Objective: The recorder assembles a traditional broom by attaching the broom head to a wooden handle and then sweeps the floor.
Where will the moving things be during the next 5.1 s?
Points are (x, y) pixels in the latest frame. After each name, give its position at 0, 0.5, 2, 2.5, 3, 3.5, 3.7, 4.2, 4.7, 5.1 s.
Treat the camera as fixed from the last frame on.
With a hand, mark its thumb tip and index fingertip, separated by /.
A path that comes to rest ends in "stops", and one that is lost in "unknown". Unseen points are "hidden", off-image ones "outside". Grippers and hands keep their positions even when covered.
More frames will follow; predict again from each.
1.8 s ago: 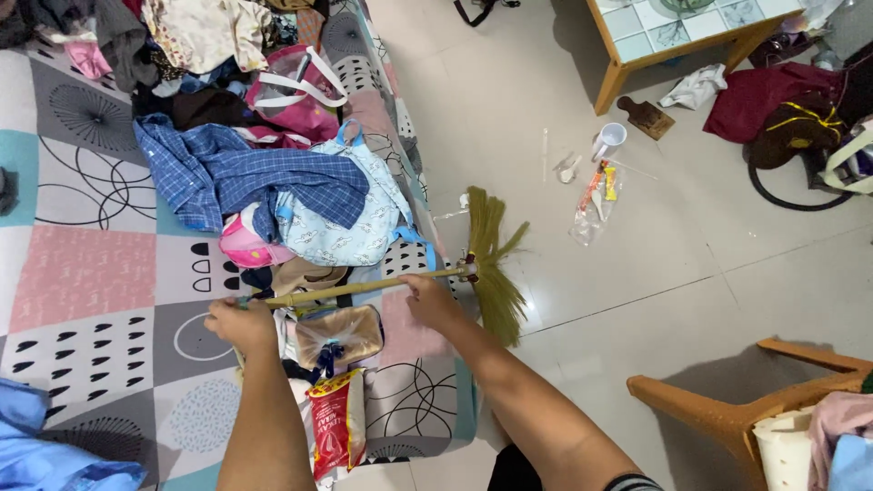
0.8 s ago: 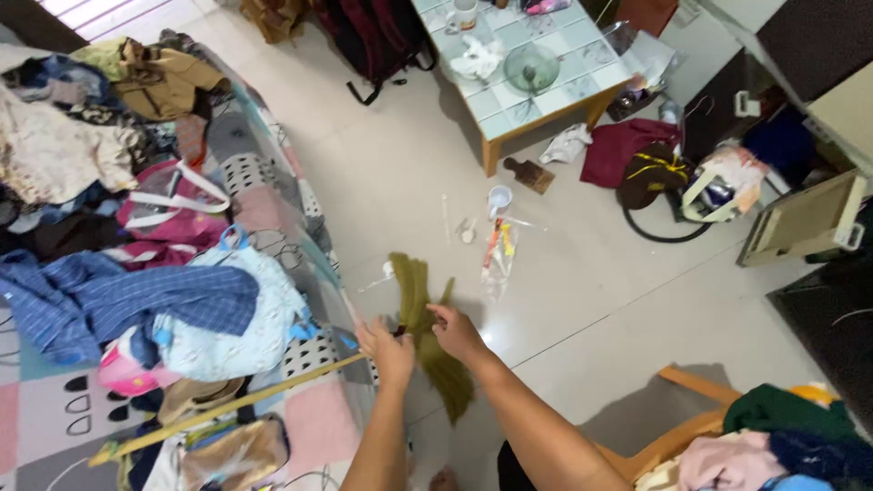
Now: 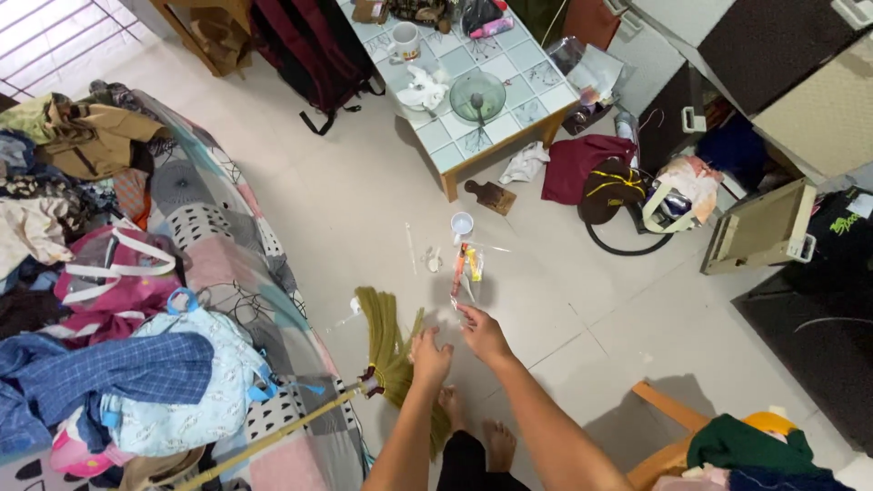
clear plastic bag with orange and yellow snack packets: (468, 276) (468, 276) (466, 305) (478, 301) (469, 267) (460, 233) (474, 204) (533, 157) (525, 143) (541, 139)
left hand: (448, 345)/(435, 327) (459, 312)/(449, 296) (458, 312)/(444, 312) (472, 316)/(466, 312) (471, 291)/(463, 278) (452, 256)/(448, 244) (466, 236)/(462, 220) (507, 203)/(498, 191) (491, 193)/(482, 185) (484, 200)/(473, 187)
right hand: (461, 328)/(458, 304) (465, 303)/(462, 284) (464, 315)/(481, 304) (474, 314)/(480, 303) (475, 279)/(478, 271) (460, 252)/(462, 233) (476, 225)/(477, 205) (538, 169)/(537, 147) (529, 154)/(532, 135) (518, 143)/(519, 123)

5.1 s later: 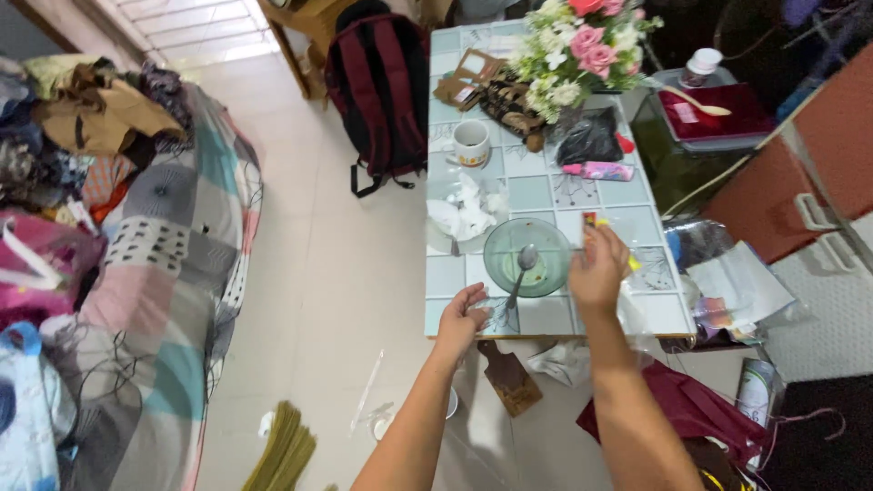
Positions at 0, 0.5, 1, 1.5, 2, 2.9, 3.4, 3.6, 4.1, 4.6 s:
clear plastic bag with orange and yellow snack packets: (614, 266) (628, 291) stops
small clear cup with white spoon: (382, 424) (382, 424) (382, 424) (358, 435) (364, 426) (369, 419) (367, 399) (364, 394) (384, 342) (446, 316)
plain white mug: (452, 402) (452, 402) (452, 402) (452, 402) (452, 402) (434, 430) (437, 418) (434, 412) (474, 351) (519, 316)
left hand: (485, 313)/(481, 286) (383, 338)/(376, 316) (330, 407)/(323, 392) (342, 439)/(332, 409) (370, 444)/(346, 417) (377, 442)/(345, 411) (381, 429)/(345, 397) (381, 416)/(339, 390) (409, 363)/(356, 333) (464, 340)/(420, 306)
right hand: (572, 257)/(586, 230) (422, 331)/(414, 313) (359, 412)/(353, 388) (357, 426)/(354, 397) (372, 438)/(369, 410) (401, 444)/(397, 407) (409, 437)/(426, 396) (405, 431)/(422, 388) (438, 377)/(467, 328) (490, 335)/(523, 293)

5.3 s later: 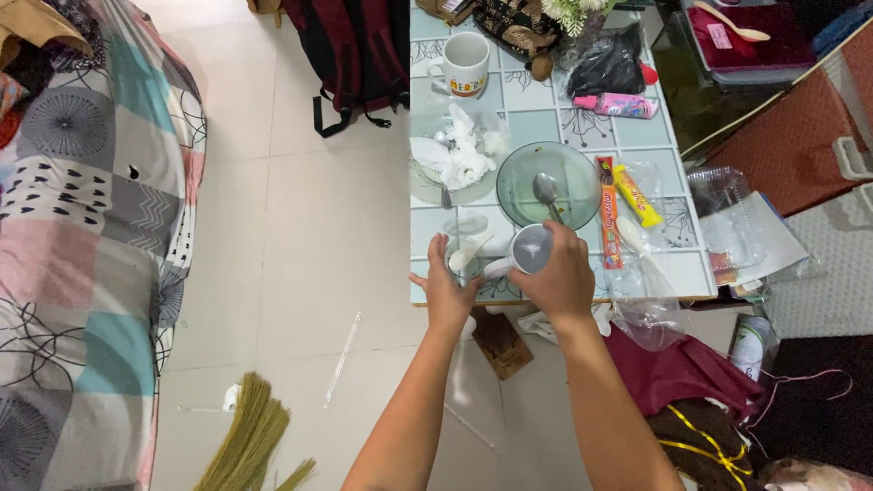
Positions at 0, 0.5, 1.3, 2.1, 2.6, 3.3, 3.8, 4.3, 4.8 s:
small clear cup with white spoon: (467, 245) (505, 219) stops
plain white mug: (529, 251) (556, 244) stops
small brown wooden paddle board: (501, 344) (501, 344) (499, 339) (427, 356) (403, 319) (466, 251) (467, 242) (490, 246) (490, 246)
left hand: (482, 281)/(438, 237) (464, 306)/(447, 283) (462, 365)/(452, 331) (414, 368)/(402, 353) (387, 344)/(369, 320) (451, 287)/(438, 261) (455, 291)/(440, 260) (324, 329)/(302, 300) (39, 486)/(2, 476)
right hand: (511, 271)/(546, 223) (491, 320)/(492, 300) (483, 374)/(505, 329) (420, 407)/(443, 369) (401, 384)/(423, 338) (453, 294)/(478, 263) (454, 307)/(477, 269) (320, 330)/(316, 299) (35, 489)/(0, 465)

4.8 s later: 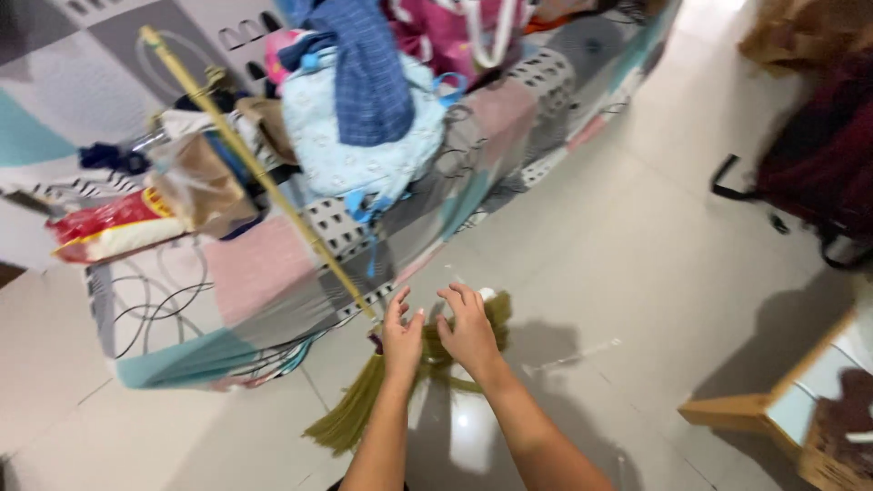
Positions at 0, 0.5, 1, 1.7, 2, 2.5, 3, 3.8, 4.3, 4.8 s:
grass broom with bamboo handle: (378, 327) (388, 325) (397, 322) (414, 348) (452, 343) (433, 435) (402, 388) (197, 471) (281, 478) (418, 384)
left hand: (422, 312)/(408, 288) (347, 295)/(333, 282) (354, 261)/(341, 243) (389, 230)/(398, 220) (441, 292)/(442, 270) (467, 356)/(469, 325) outside/(366, 450) (265, 464)/(266, 448) (358, 470)/(368, 483) (569, 384)/(569, 388)
right hand: (439, 319)/(441, 293) (350, 291)/(357, 265) (360, 281)/(364, 276) (417, 249)/(417, 223) (372, 241)/(377, 180) (427, 347)/(439, 325) unknown

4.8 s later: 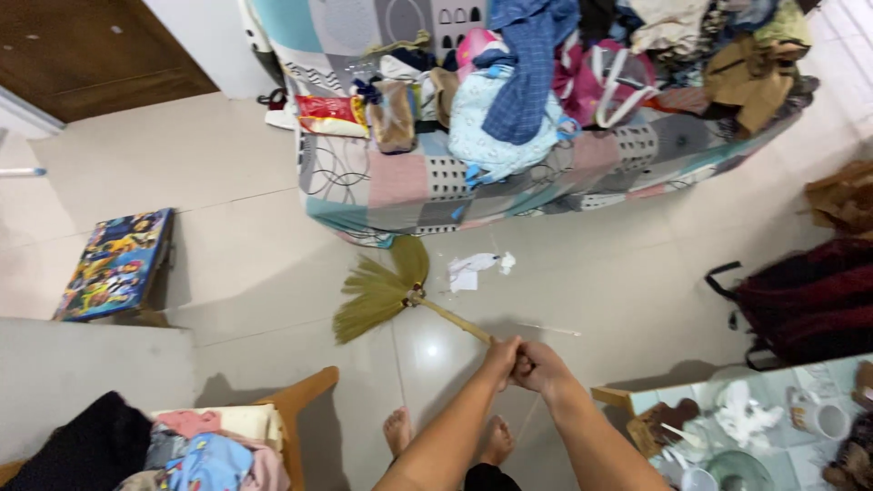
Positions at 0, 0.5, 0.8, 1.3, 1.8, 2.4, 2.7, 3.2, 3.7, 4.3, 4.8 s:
grass broom with bamboo handle: (419, 299) (542, 326) (551, 309) (430, 330) (291, 324) (221, 359) (279, 336) (357, 333) (451, 332) (552, 358) (454, 386)
crumpled pinkish-white tissue: (475, 262) (580, 304) (569, 299) stops
small white paper wad: (507, 262) (601, 302) (595, 309) stops
left hand: (518, 336)/(516, 341) (641, 402)/(629, 413) (683, 413)/(635, 395) (599, 408)/(605, 415) (398, 353)/(394, 350) (300, 374)/(303, 381) (340, 353)/(339, 370) (424, 377)/(417, 390) (508, 396)/(499, 408) (627, 457)/(622, 454) (549, 415)/(557, 426)
right hand: (516, 345)/(522, 349) (626, 409)/(629, 416) (660, 418)/(654, 430) (585, 438)/(560, 445) (394, 362)/(392, 373) (305, 383)/(301, 394) (340, 367)/(337, 371) (420, 382)/(421, 388) (497, 394)/(497, 403) (612, 460)/(608, 477) (542, 431)/(543, 449)

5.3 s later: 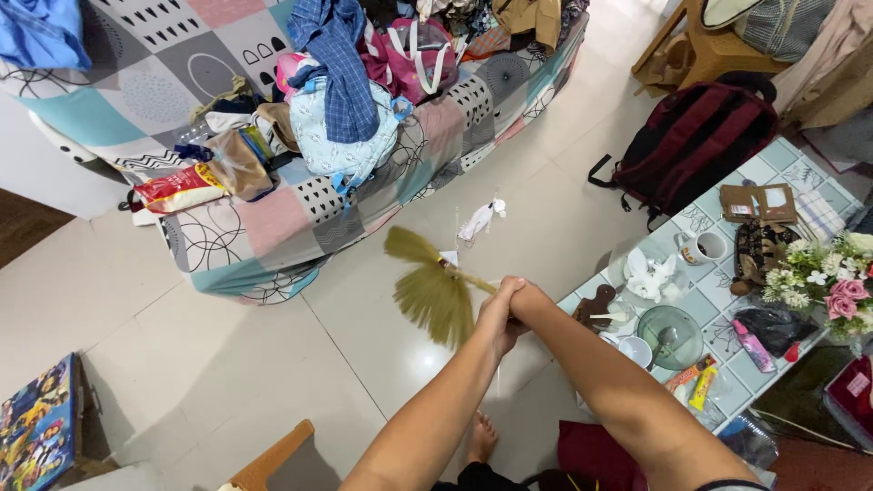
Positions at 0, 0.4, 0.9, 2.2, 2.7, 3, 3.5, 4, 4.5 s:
grass broom with bamboo handle: (452, 270) (479, 199) (481, 182) outside outside outside outside outside outside
square white paper scrap: (449, 258) (463, 218) (484, 158) (489, 200) stops
crumpled pinkish-white tissue: (476, 222) (488, 172) hidden (506, 174) stops
small white paper wad: (499, 207) (499, 207) (486, 146) (521, 184) stops
left hand: (517, 278)/(522, 284) (517, 262)/(526, 263) (508, 214)/(539, 223) outside outside outside outside outside outside
right hand: (498, 305)/(498, 312) (506, 280)/(505, 285) (533, 224)/(529, 240) (489, 467)/(517, 448) outside outside outside outside outside

